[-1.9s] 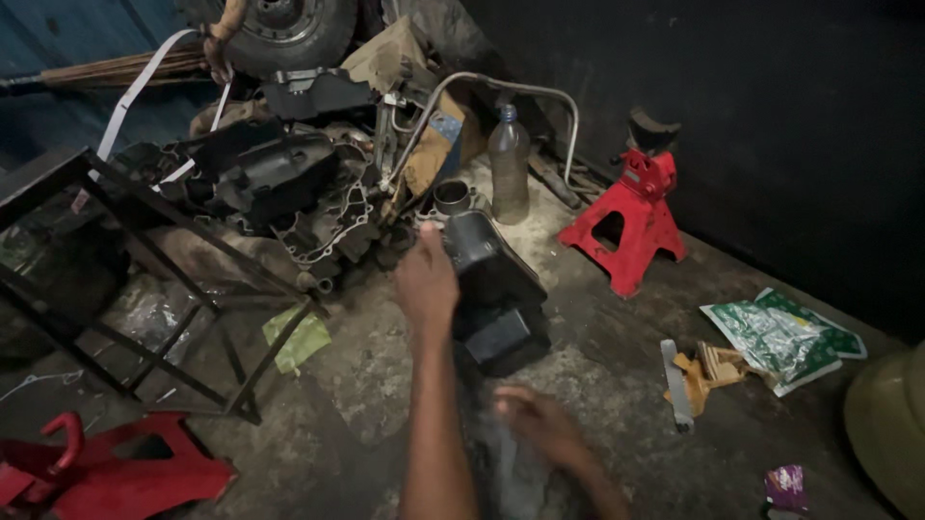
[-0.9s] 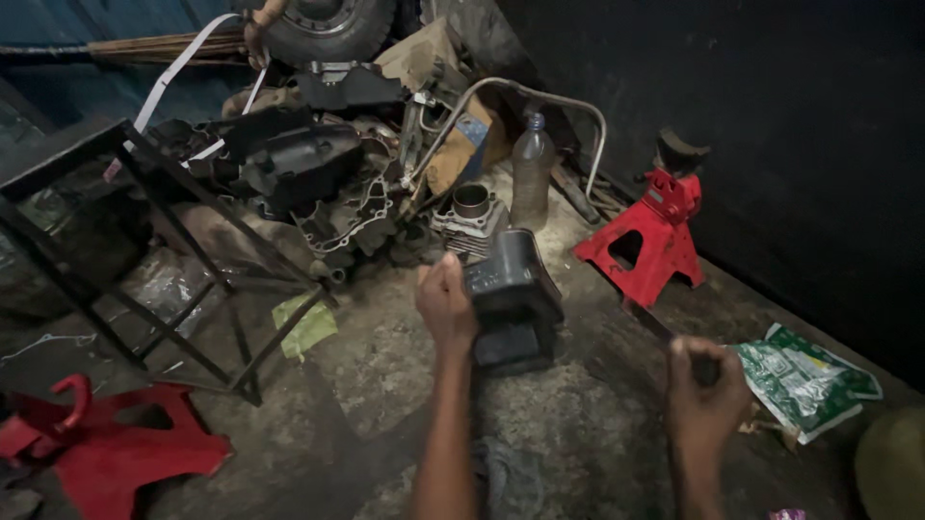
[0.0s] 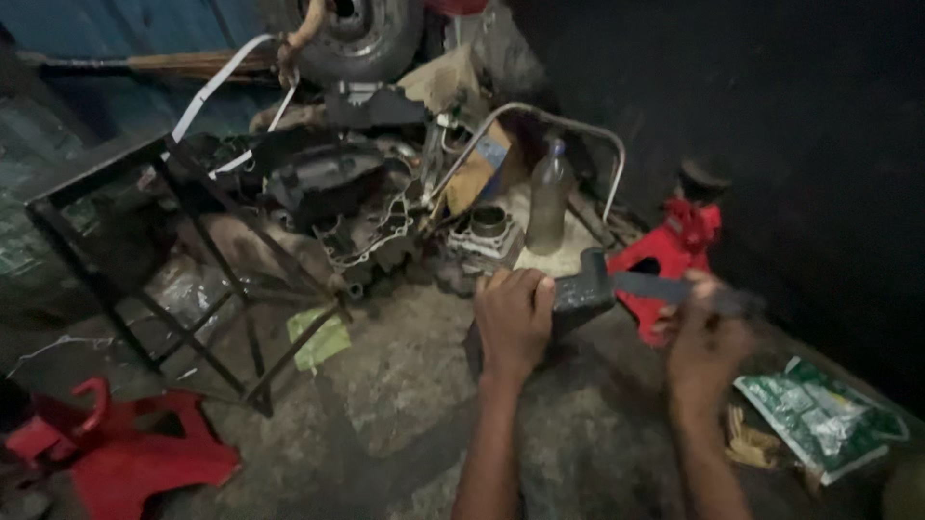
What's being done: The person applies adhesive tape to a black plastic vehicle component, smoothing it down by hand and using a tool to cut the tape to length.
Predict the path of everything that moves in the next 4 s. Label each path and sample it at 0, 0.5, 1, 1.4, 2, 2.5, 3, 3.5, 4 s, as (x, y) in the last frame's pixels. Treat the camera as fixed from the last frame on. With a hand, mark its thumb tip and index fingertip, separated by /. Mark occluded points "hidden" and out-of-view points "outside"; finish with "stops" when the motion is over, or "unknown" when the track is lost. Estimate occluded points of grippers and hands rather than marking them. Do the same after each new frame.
hacksaw blade: (684, 293) (650, 291) (659, 290) (656, 276) (652, 289) (645, 288) (649, 285) (645, 283) (639, 291)
left hand: (547, 278)/(542, 284) (564, 295)/(556, 296) (561, 297)/(552, 300) (558, 297)/(550, 304) (556, 294)/(552, 297) (560, 295)/(552, 306) (561, 293)/(554, 300) (563, 297)/(554, 303) (561, 300)/(550, 308)
right hand: (700, 284)/(681, 281) (627, 295)/(653, 278) (601, 307)/(613, 302) (598, 307)/(611, 307) (586, 316)/(610, 298) (587, 316)/(608, 316) (590, 311)/(606, 313) (588, 315)/(604, 310) (589, 316)/(607, 320)

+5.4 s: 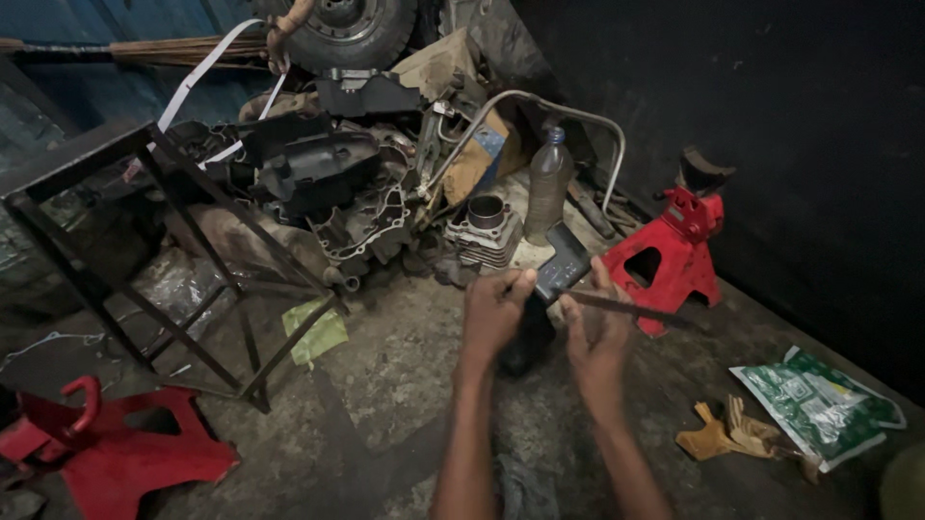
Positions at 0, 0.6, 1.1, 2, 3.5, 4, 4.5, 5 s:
black plastic vehicle component: (543, 298) (540, 295) (568, 307) (583, 305) (556, 317) (549, 321) (547, 321) (533, 320)
hacksaw blade: (630, 309) (609, 320) (660, 244) (689, 246) (650, 279) (631, 272) (596, 242) (569, 275)
left hand: (531, 273)/(526, 283) (529, 272)/(526, 285) (565, 294)/(554, 307) (581, 303)/(582, 303) (521, 286)/(517, 312) (520, 290)/(516, 311) (516, 288)/(513, 314) (500, 286)/(495, 301)
right hand: (566, 300)/(587, 269) (556, 311)/(561, 305) (591, 280)/(605, 274) (620, 285)/(630, 286) (580, 278)/(576, 285) (562, 290)/(569, 294) (560, 285)/(589, 289) (548, 331)/(567, 313)

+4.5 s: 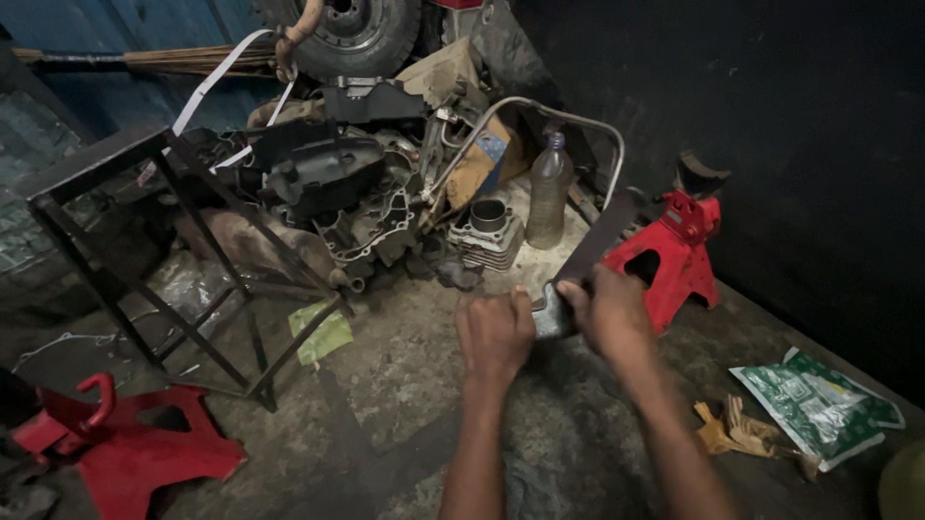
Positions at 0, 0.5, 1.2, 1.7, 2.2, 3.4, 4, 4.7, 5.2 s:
black plastic vehicle component: (549, 318) (536, 317) (536, 315) (541, 316) (558, 312) (582, 310) (578, 316) stops
hacksaw blade: (597, 241) (570, 273) (635, 297) (623, 291) (640, 284) (656, 249) (651, 249) (626, 256) (609, 270)
left hand: (519, 286)/(516, 311) (504, 284)/(498, 298) (473, 290)/(485, 320) (498, 284)/(506, 314) (522, 285)/(529, 324) (565, 267)/(560, 305) stops
right hand: (562, 284)/(590, 287) (550, 328)/(568, 310) (562, 318)/(563, 303) (579, 312)/(572, 303) (594, 303)/(612, 304) (619, 281)/(641, 281) (611, 287)/(620, 284) (606, 293)/(619, 287) (596, 310)/(620, 298)

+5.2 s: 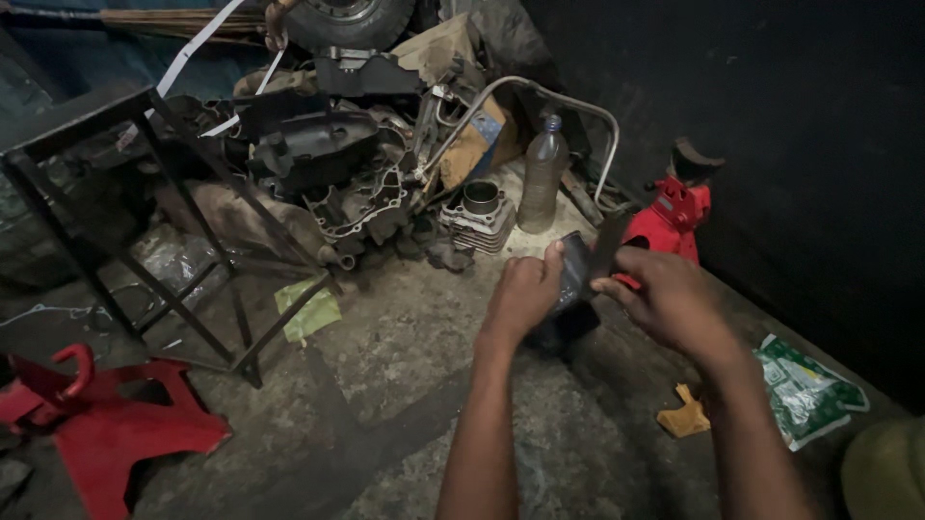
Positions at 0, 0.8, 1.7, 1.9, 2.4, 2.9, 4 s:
black plastic vehicle component: (571, 293) (573, 296) (550, 297) (549, 288) (550, 287) (550, 288) (565, 291)
hacksaw blade: (608, 248) (624, 227) (632, 305) (628, 332) (610, 354) (613, 353) (624, 348)
left hand: (559, 244)/(550, 280) (562, 240)/(558, 276) (522, 247)/(514, 278) (528, 240)/(523, 265) (538, 236)/(519, 266) (538, 238)/(516, 272) (565, 233)/(541, 265)
right hand: (594, 289)/(618, 278) (594, 266)/(614, 264) (602, 302)/(605, 292) (601, 318)/(596, 293) (583, 317)/(579, 301) (583, 315)/(582, 307) (597, 314)/(605, 305)

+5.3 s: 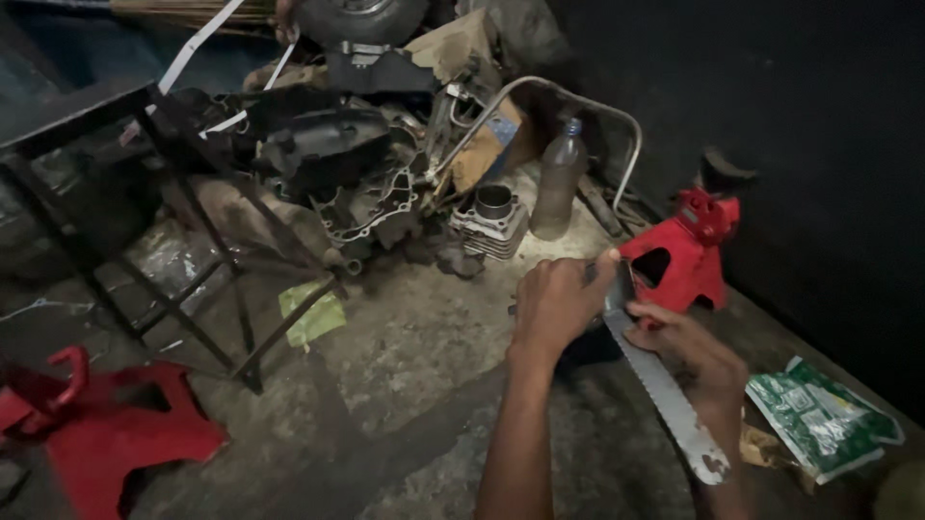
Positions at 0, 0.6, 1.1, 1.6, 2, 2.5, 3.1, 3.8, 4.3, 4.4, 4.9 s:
black plastic vehicle component: (600, 321) (590, 321) (577, 318) (574, 317) (584, 318) (589, 322) (581, 320) stops
hacksaw blade: (665, 394) (653, 351) (647, 388) (642, 389) (690, 315) (697, 309) (668, 286) (675, 297) (672, 284) (672, 297) (662, 277)
left hand: (614, 255)/(587, 285) (577, 256)/(565, 287) (556, 252)/(538, 286) (558, 260)/(532, 292) (578, 261)/(551, 290) (584, 261)/(550, 292) (574, 262)/(546, 296) (563, 263)/(535, 296) (564, 260)/(538, 295) (560, 256)/(538, 289) (569, 254)/(536, 292)
right hand: (635, 354)/(636, 322) (631, 311)/(626, 293) (617, 362)/(614, 341) (612, 353)/(610, 340) (618, 316)/(612, 320) (624, 322)/(618, 325) (608, 315)/(608, 293) (605, 315)/(603, 296) (605, 311)/(600, 295) (602, 318)/(597, 296) (604, 298)/(610, 291)

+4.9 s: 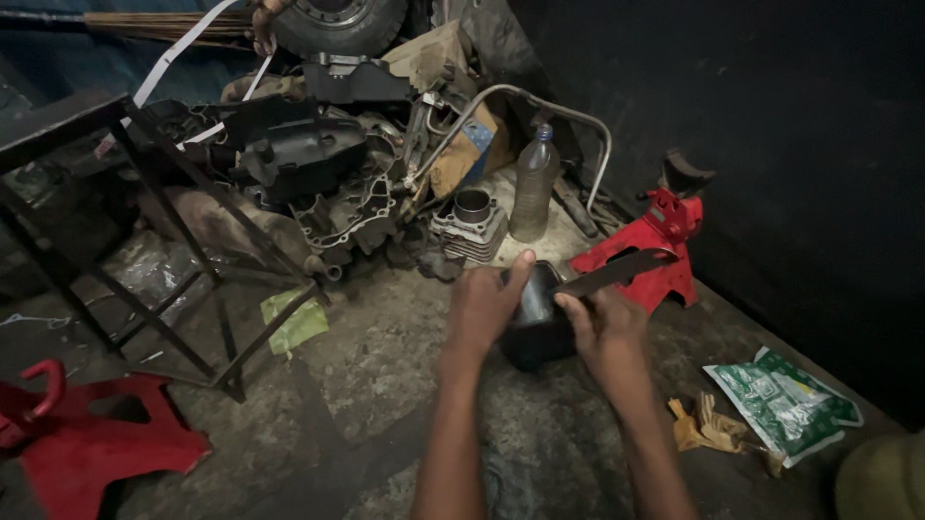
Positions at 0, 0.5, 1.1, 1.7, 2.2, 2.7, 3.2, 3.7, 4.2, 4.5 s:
black plastic vehicle component: (539, 316) (539, 316) (539, 315) (547, 313) (548, 320) (551, 318) (557, 322) (558, 323) (552, 317) (524, 321)
hacksaw blade: (616, 273) (609, 272) (596, 278) (619, 281) (623, 266) (627, 267) (608, 265) (608, 269) (599, 323) (673, 323)
left hand: (530, 255)/(503, 293) (532, 253)/(509, 290) (535, 248)/(515, 280) (547, 249)/(525, 285) (557, 252)/(531, 285) (570, 251)/(537, 301) (585, 249)/(555, 287) (593, 250)/(553, 289) (577, 252)/(551, 272) (500, 256)/(488, 261)
right hand: (563, 295)/(569, 289) (562, 300)/(593, 310) (561, 316)/(568, 291) (573, 306)/(577, 288) (578, 299)/(595, 299) (584, 302)/(601, 296) (582, 310)/(595, 298) (588, 320)/(601, 301) (570, 372)/(579, 357) (601, 350)/(612, 329)

